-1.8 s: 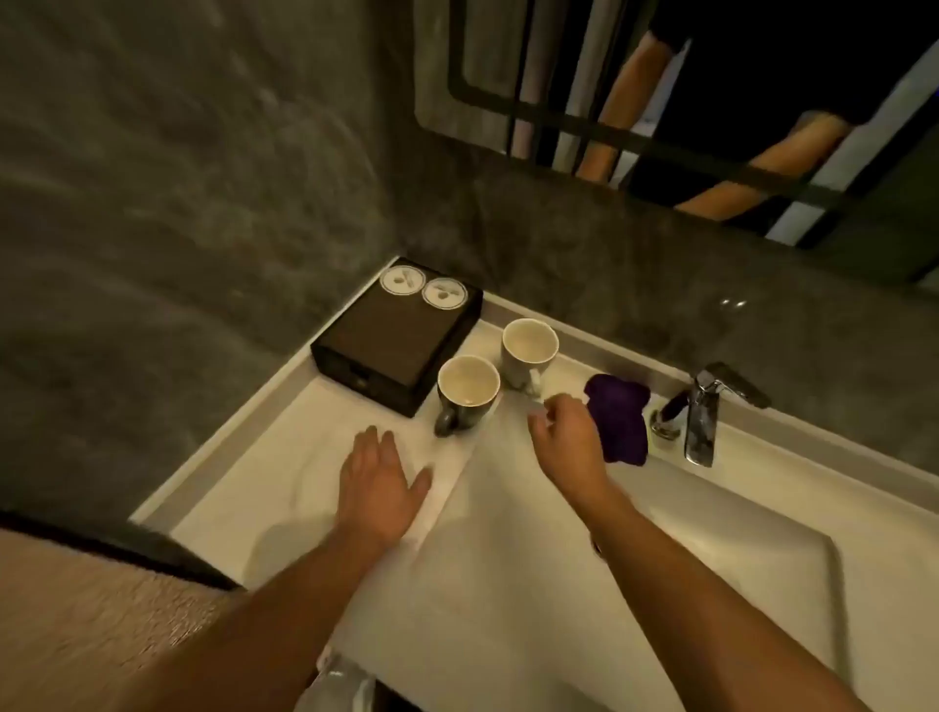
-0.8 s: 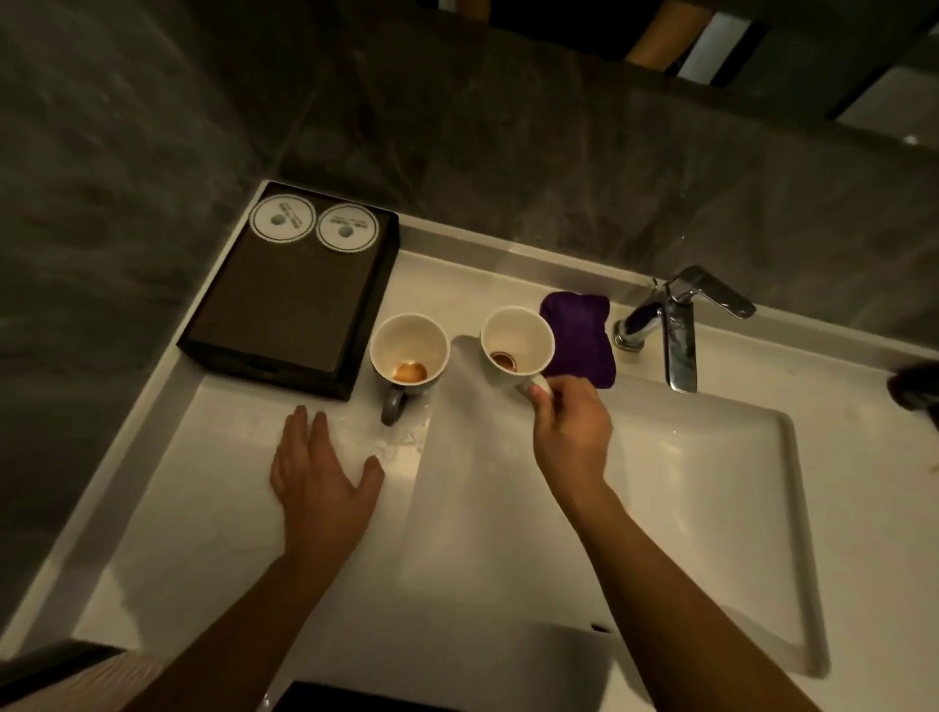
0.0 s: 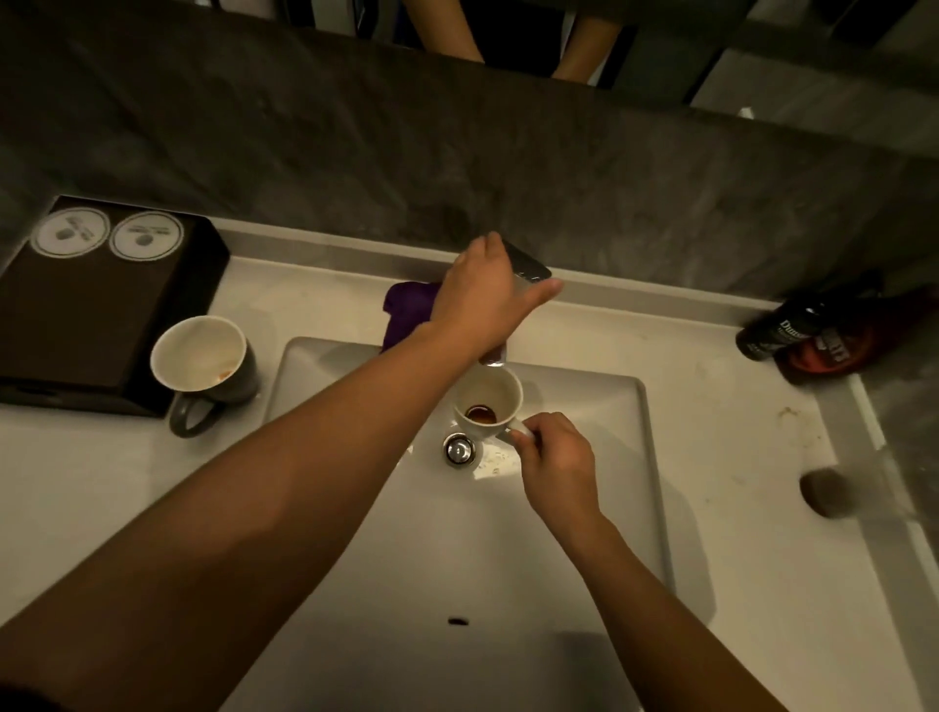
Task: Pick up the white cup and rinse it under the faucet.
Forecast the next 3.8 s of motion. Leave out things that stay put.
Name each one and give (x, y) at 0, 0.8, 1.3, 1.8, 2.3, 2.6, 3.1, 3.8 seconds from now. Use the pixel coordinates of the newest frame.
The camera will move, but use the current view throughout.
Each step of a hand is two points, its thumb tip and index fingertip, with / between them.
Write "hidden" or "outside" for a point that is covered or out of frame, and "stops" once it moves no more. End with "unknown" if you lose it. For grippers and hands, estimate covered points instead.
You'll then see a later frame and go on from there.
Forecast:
white cup: (487, 401) (492, 409) (479, 402) (484, 407) (487, 420) (488, 422) (490, 415) (479, 416)
chrome faucet lever: (524, 263) (508, 248) stops
left hand: (557, 277)/(496, 235) (479, 426)/(439, 362) (488, 440)/(471, 373) (495, 443)/(472, 382) (492, 416)/(465, 402) (481, 386)/(480, 402) (479, 376)/(481, 395) (475, 376)/(488, 397)
right hand: (514, 428)/(526, 441) (523, 431)/(531, 440) (511, 424)/(517, 429) (523, 421)/(523, 421) (520, 404)/(511, 407) (516, 394)/(501, 411) (524, 381)/(512, 414) (515, 381)/(502, 401)

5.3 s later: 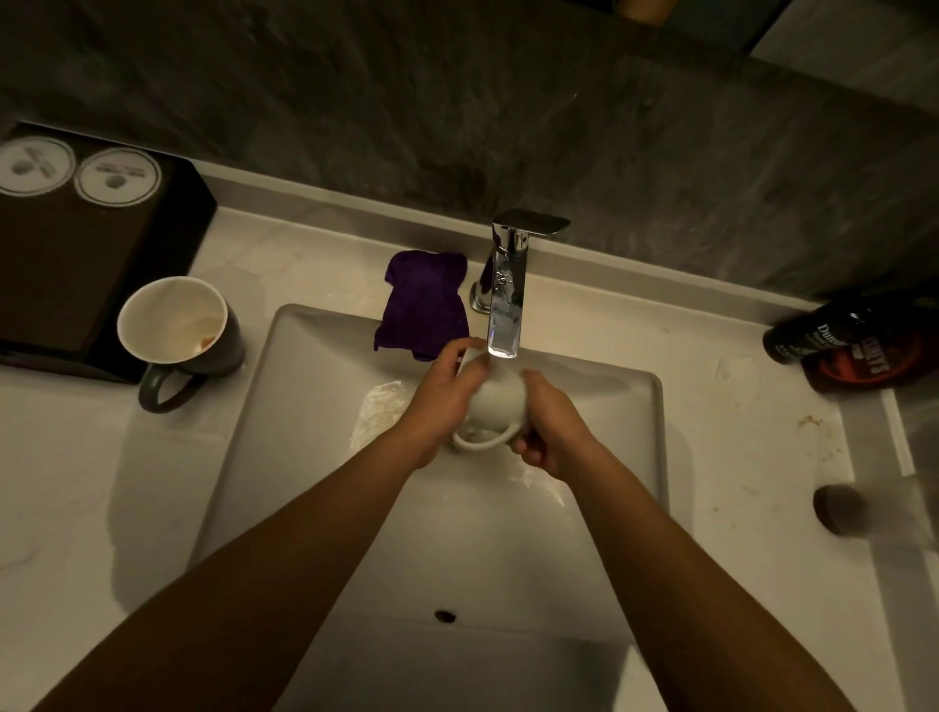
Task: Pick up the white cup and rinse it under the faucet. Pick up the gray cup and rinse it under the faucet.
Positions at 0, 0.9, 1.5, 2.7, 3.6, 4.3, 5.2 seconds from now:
white cup: (494, 401) (489, 403) (490, 409) (464, 434) (383, 419) (289, 268) (282, 261)
left hand: (486, 349)/(488, 341) (472, 346)/(483, 371) (491, 350)/(491, 372) (456, 360)/(460, 395) (373, 429)/(355, 379) (147, 424)/(86, 399) (142, 410)/(64, 378)
right hand: (526, 376)/(503, 411) (527, 373)/(514, 394) (524, 369)/(514, 401) (507, 385)/(501, 412) (442, 426)/(434, 433) (344, 296)/(345, 303) (127, 392)/(185, 380)

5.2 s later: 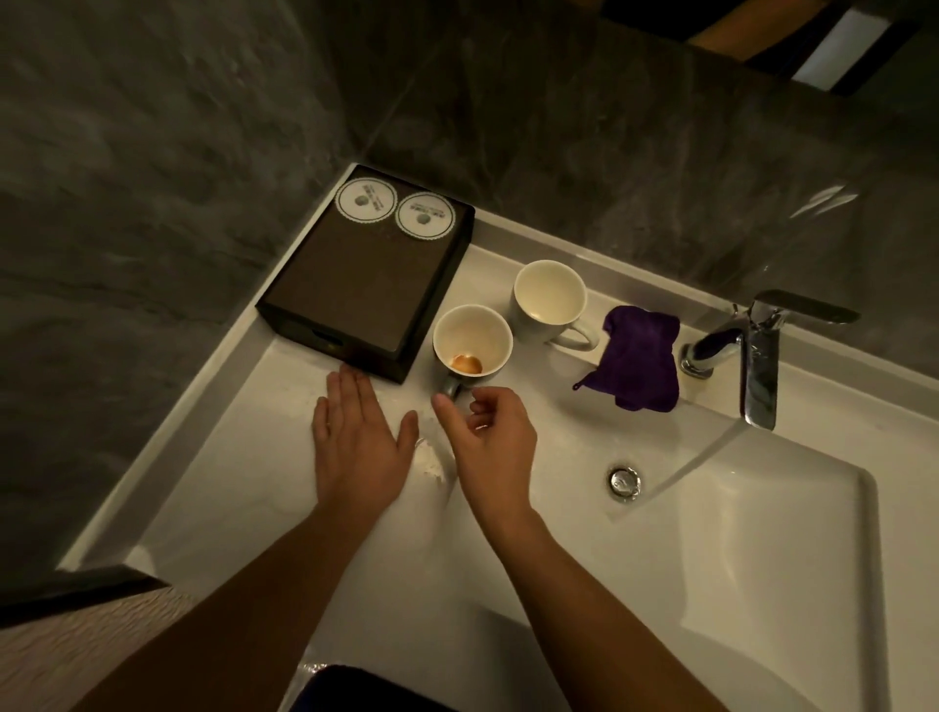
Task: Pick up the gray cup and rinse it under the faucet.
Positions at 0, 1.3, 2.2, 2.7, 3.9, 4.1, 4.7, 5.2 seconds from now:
gray cup with white inside: (471, 348) (693, 471) (701, 470) (719, 470) (705, 469) (710, 473) (703, 468) (712, 472)
left hand: (410, 407)/(355, 368) (690, 516)/(692, 437) (712, 513)/(690, 432) (725, 433)/(694, 441) (711, 420)/(708, 440) (699, 418)/(695, 417) (712, 419)/(706, 429) (720, 422)/(716, 421)
right hand: (440, 395)/(468, 391) (723, 517)/(722, 510) (747, 488)/(739, 479) (764, 449)/(740, 444) (758, 454)/(729, 466) (740, 463)/(702, 477) (755, 444)/(727, 466) (756, 455)/(723, 474)

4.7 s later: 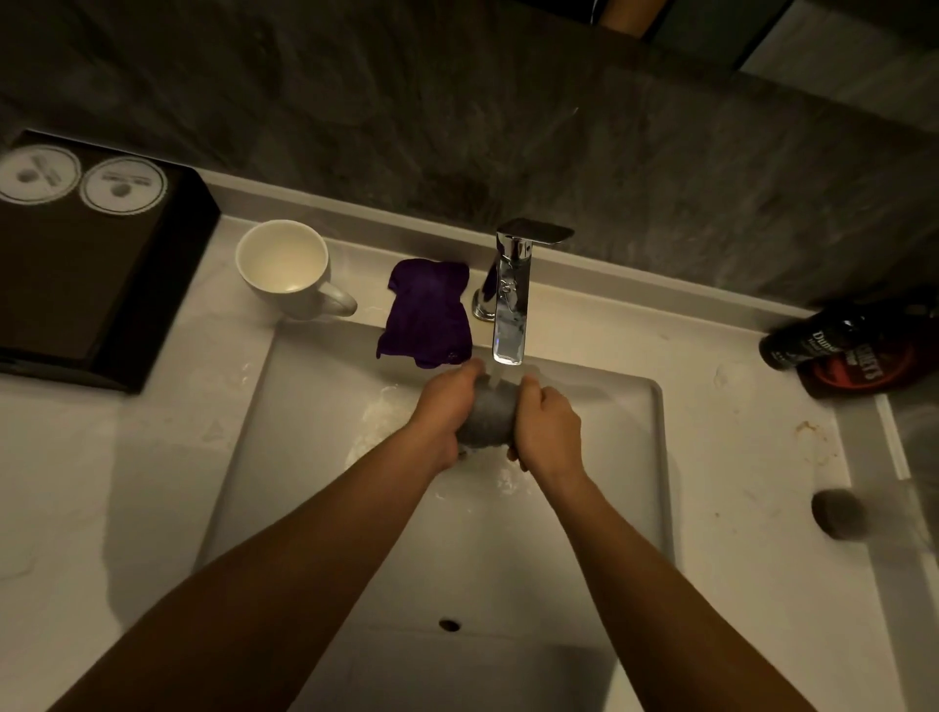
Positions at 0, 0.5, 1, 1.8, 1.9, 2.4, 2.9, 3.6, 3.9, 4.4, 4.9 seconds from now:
gray cup with white inside: (490, 413) (499, 415) (510, 416) (500, 413) (507, 409) (506, 413) (493, 421) (462, 451) (443, 475) (401, 460) (266, 375)
left hand: (490, 362)/(494, 372) (497, 363)/(501, 363) (489, 356)/(506, 361) (507, 364)/(501, 378) (509, 370)/(504, 368) (492, 366)/(507, 373) (485, 364)/(483, 380) (455, 388)/(451, 416) (443, 414)/(434, 444) (404, 452)/(394, 418) (191, 435)/(189, 417)
right hand: (534, 378)/(520, 405) (540, 388)/(518, 413) (527, 419)/(494, 434) (539, 388)/(519, 411) (542, 396)/(518, 416) (527, 401)/(499, 420) (506, 417)/(472, 435) (509, 417)/(497, 440) (493, 446)/(486, 474) (464, 446)/(456, 453) (345, 400)/(340, 392)

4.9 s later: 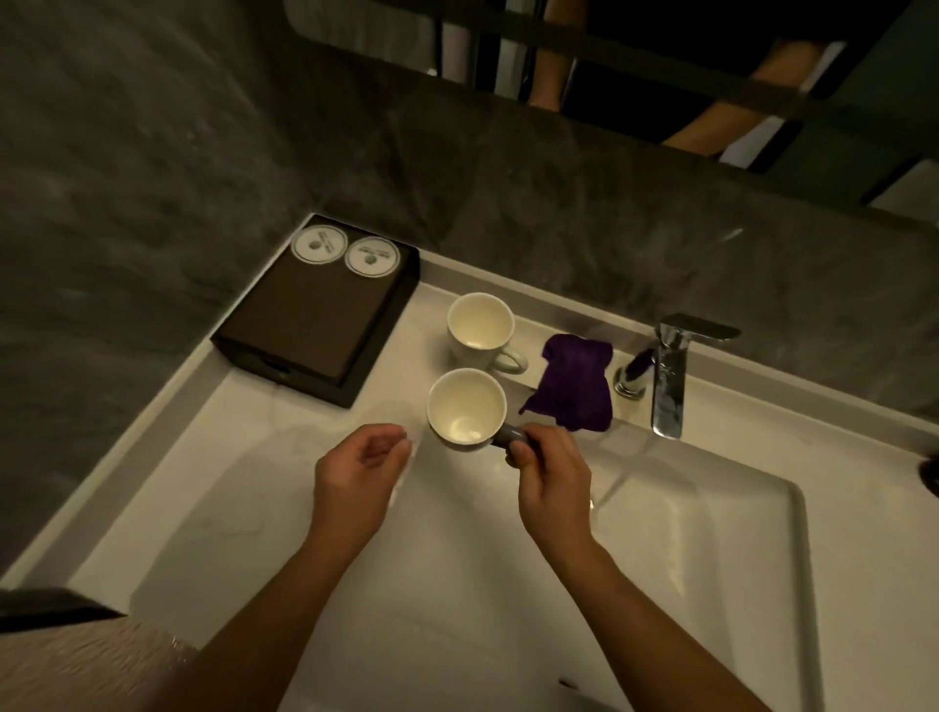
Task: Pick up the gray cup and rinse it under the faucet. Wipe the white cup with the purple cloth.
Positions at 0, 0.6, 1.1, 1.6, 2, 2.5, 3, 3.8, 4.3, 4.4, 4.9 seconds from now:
white cup: (481, 330) (481, 330) (481, 330) (481, 330) (481, 330) (481, 330) (488, 325) (532, 375) (575, 461) (586, 478) (554, 499)
gray cup with white inside: (468, 411) (401, 372) stops
purple cloth: (572, 382) (572, 382) (572, 382) (572, 382) (572, 382) (572, 382) (555, 376) (587, 403) (654, 509) (669, 527) (629, 540)
left hand: (403, 448)/(403, 433) (323, 453)/(271, 421) (348, 452)/(300, 418) (396, 446)/(337, 418) (374, 440)/(329, 410) (484, 367)/(470, 298) (481, 359)/(485, 296) (545, 356)/(538, 339) (542, 417)/(554, 433) (564, 437)/(561, 448) (538, 459)/(524, 458)
right hand: (520, 443)/(516, 436) (440, 405)/(437, 398) (570, 374)/(582, 342) (679, 381)/(711, 343) (629, 382)/(651, 334) (545, 379)/(571, 348) (568, 378)/(564, 358) (590, 358)/(572, 345) (631, 508)/(654, 494) (654, 519)/(661, 510) (636, 553)/(615, 517)

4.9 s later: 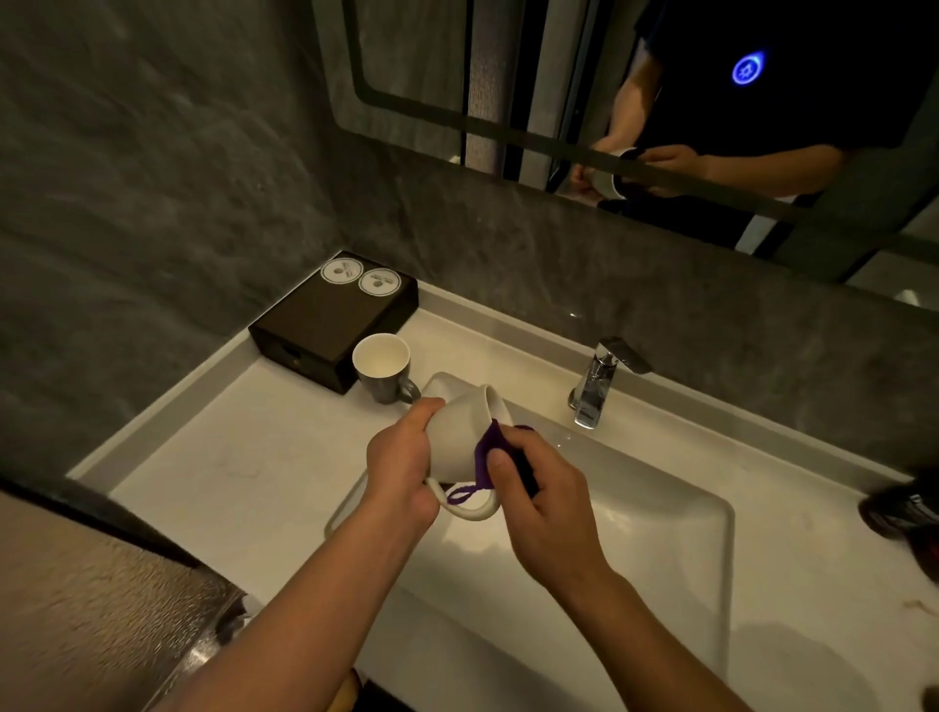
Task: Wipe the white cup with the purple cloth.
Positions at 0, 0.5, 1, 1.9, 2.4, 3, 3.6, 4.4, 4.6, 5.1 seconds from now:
white cup: (462, 437) (425, 434) (409, 432) (421, 428) (422, 429) (433, 427) (442, 433) (431, 432) (433, 439) (423, 436)
purple cloth: (500, 457) (456, 439) (416, 450) (447, 440) (453, 437) (469, 452) (486, 460) (449, 461) (438, 473) (443, 461)
left hand: (450, 403)/(449, 412) (417, 397)/(423, 404) (371, 395)/(370, 408) (380, 379)/(406, 392) (392, 392)/(388, 366) (370, 388)/(405, 385) (416, 391)/(413, 383) (374, 370)/(402, 384) (395, 385)/(405, 394) (384, 375)/(420, 392)
right hand: (493, 452)/(484, 430) (439, 444)/(437, 417) (419, 412)/(405, 446) (439, 428)/(424, 433) (462, 417)/(440, 432) (483, 407)/(445, 430) (493, 412)/(462, 418) (454, 426)/(433, 428) (427, 450)/(428, 412) (433, 439)/(425, 430)

